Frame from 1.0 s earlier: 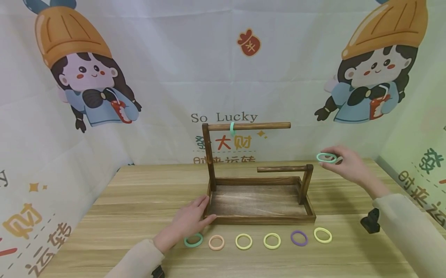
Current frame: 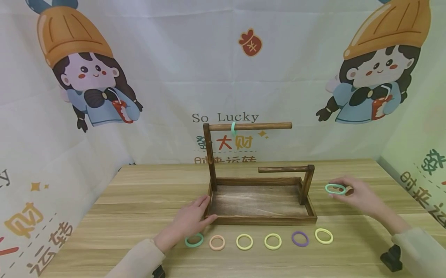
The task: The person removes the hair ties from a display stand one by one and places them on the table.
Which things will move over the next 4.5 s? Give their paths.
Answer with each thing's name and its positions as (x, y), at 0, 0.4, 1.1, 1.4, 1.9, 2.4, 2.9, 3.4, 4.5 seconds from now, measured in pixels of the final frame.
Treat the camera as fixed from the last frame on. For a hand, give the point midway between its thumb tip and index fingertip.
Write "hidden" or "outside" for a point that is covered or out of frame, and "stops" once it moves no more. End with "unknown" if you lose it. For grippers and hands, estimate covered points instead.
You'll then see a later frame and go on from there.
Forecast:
mint green hair tie: (335, 188) (341, 200) (345, 222) (346, 227) stops
right hand: (317, 186) (321, 197) (325, 218) (327, 222) (324, 216) (317, 182) (311, 147) (291, 128) (240, 125)

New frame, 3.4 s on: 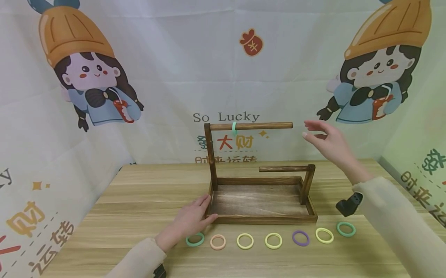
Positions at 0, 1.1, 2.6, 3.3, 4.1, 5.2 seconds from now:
mint green hair tie: (234, 129) (234, 129) (234, 128) (251, 126) (275, 125) (303, 131)
right hand: (292, 128) (241, 125) (226, 128) (241, 128) (264, 126) (289, 132)

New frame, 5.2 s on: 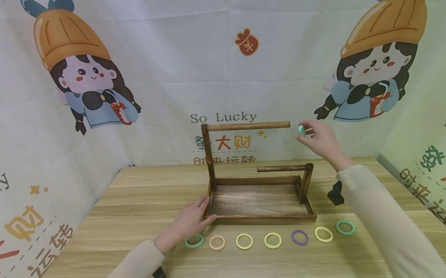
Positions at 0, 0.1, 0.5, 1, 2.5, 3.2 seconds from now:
mint green hair tie: (301, 130) (304, 134) (315, 141) (327, 151) (346, 191) hidden
right hand: (287, 131) (289, 133) (299, 140) (309, 149) (325, 187) unknown

